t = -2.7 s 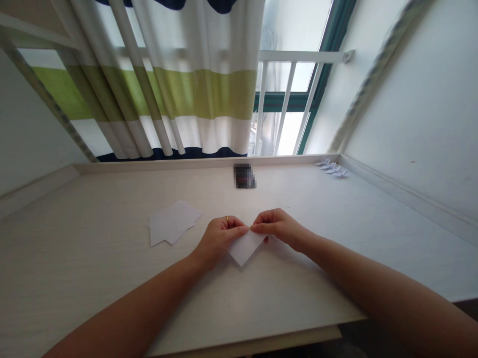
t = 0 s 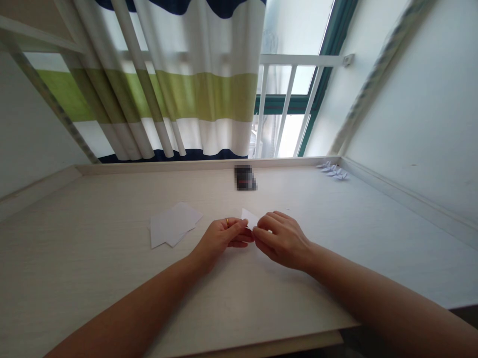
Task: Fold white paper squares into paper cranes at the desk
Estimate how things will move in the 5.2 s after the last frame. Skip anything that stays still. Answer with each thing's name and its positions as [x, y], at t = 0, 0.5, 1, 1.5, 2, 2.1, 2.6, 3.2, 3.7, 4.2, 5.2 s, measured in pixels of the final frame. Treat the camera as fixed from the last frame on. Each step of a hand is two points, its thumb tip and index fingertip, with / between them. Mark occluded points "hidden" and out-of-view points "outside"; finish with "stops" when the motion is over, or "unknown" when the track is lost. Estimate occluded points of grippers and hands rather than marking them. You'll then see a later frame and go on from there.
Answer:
folded white paper square: [250, 221] [254, 236] [251, 235] [247, 235] [250, 237] [250, 237] [248, 236] [247, 237] [249, 244] [250, 245] [249, 248]
left hand: [249, 220]/[252, 228] [252, 228]/[248, 235] [250, 227]/[249, 230] [247, 222]/[247, 227] [247, 221]/[249, 226] [247, 221]/[249, 225] [244, 220]/[246, 222] [245, 220]/[246, 223] [251, 230]/[250, 230] stops
right hand: [256, 233]/[257, 239] [259, 215]/[254, 210] [254, 221]/[254, 216] [259, 227]/[247, 223] [261, 223]/[249, 223] [262, 223]/[250, 223] [262, 224]/[252, 230] [263, 228]/[250, 228] [249, 233]/[251, 235] [250, 230]/[253, 234] [250, 234]/[253, 237]

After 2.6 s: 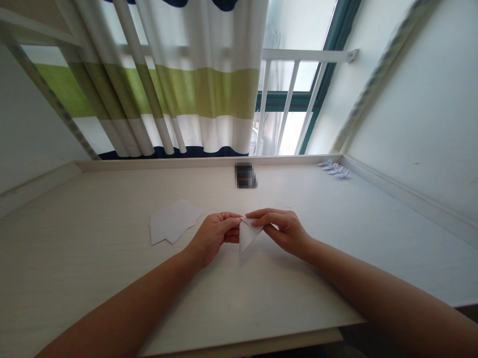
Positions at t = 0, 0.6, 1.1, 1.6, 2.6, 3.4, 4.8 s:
folded white paper square: [248, 234] [247, 234] [249, 242] [250, 242] [249, 246] [248, 244] [250, 241]
left hand: [244, 217]/[246, 220] [246, 217]/[246, 221] [251, 228]/[250, 227] [252, 226]/[250, 227] [250, 227]/[250, 232] [250, 227]/[248, 230] [250, 224]/[246, 226]
right hand: [262, 222]/[253, 228] [263, 225]/[250, 225] [250, 230]/[251, 232] [250, 227]/[253, 231] [250, 231]/[253, 234] [250, 230]/[251, 235] [252, 226]/[253, 232]

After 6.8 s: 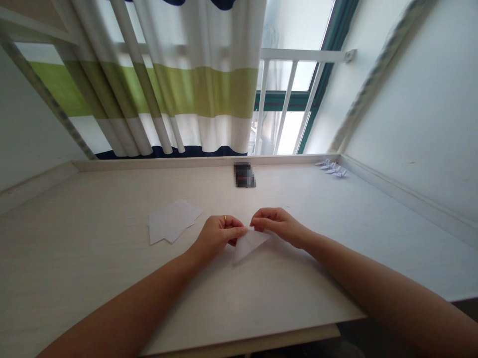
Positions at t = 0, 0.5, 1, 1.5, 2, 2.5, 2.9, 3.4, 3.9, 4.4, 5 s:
folded white paper square: [249, 243] [240, 231] [233, 217] [253, 224] [250, 216] [247, 221] [247, 220] [247, 220] [254, 224] [259, 232] [256, 238]
left hand: [247, 227]/[245, 230] [241, 216]/[238, 220] [230, 207]/[228, 210] [246, 221]/[243, 211] [248, 220]/[243, 215] [251, 222]/[242, 218] [248, 220]/[241, 218] [248, 219]/[242, 217] [252, 227]/[244, 207] [253, 230]/[247, 206] [249, 219]/[251, 227]
right hand: [254, 219]/[254, 226] [255, 222]/[259, 228] [260, 206]/[263, 214] [249, 221]/[255, 227] [247, 226]/[249, 226] [245, 233]/[244, 223] [247, 231]/[245, 222] [249, 228]/[246, 221] [257, 224]/[249, 215] [260, 228]/[250, 223] [263, 230]/[246, 228]

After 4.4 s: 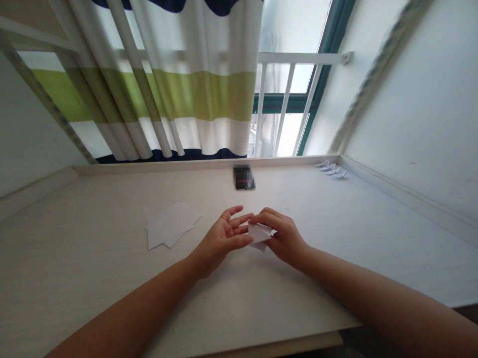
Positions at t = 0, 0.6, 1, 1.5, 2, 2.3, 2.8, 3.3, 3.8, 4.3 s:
folded white paper square: [258, 236] [255, 242] [251, 241] [248, 235] [248, 242] [249, 242] [244, 240] [239, 234] [251, 244] [256, 241]
left hand: [252, 234]/[246, 209] [248, 223]/[250, 231] [247, 223]/[247, 226] [248, 230]/[243, 223] [251, 234]/[246, 228] [252, 235]/[247, 228] [244, 222]/[242, 227] [239, 217]/[238, 221] [250, 227]/[250, 234] [253, 238]/[247, 229]
right hand: [259, 232]/[249, 227] [263, 234]/[244, 232] [265, 233]/[239, 229] [258, 217]/[248, 215] [248, 229]/[251, 234] [249, 229]/[252, 235] [251, 225]/[252, 234] [257, 217]/[261, 224] [247, 230]/[254, 238] [250, 226]/[258, 233]

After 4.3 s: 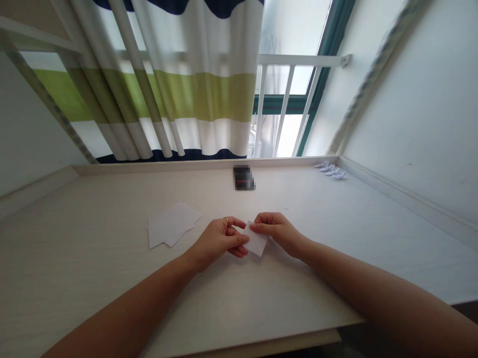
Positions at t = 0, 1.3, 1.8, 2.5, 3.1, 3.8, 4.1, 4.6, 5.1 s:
folded white paper square: [255, 240] [262, 243] [261, 243] [244, 219] [244, 216] [243, 219] stops
left hand: [252, 237]/[247, 228] [248, 243]/[257, 232] [248, 244]/[256, 232] [244, 226]/[242, 220] [247, 232]/[241, 223] [244, 226]/[238, 226] [244, 226]/[233, 225] [244, 223]/[232, 226] [243, 221]/[231, 224]
right hand: [250, 225]/[258, 232] [255, 229]/[257, 231] [255, 230]/[257, 232] [253, 225]/[248, 215] [254, 229]/[254, 226] [255, 230]/[258, 226] [254, 227]/[258, 225] [251, 228]/[254, 226] [251, 230]/[258, 222]

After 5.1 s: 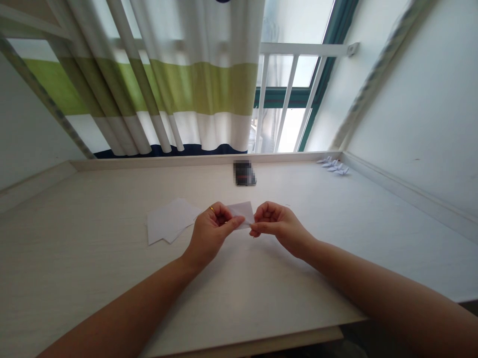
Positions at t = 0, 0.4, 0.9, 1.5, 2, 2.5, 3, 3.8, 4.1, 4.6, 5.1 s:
folded white paper square: [241, 214] [241, 214] [241, 215] [243, 218] [243, 219] stops
right hand: [253, 226]/[259, 219] [254, 227]/[260, 216] [250, 220]/[252, 230] [250, 231]/[252, 238] [247, 239]/[253, 241] [250, 228]/[256, 241] [250, 229]/[253, 242] [247, 238]/[254, 245] [248, 236]/[255, 243] stops

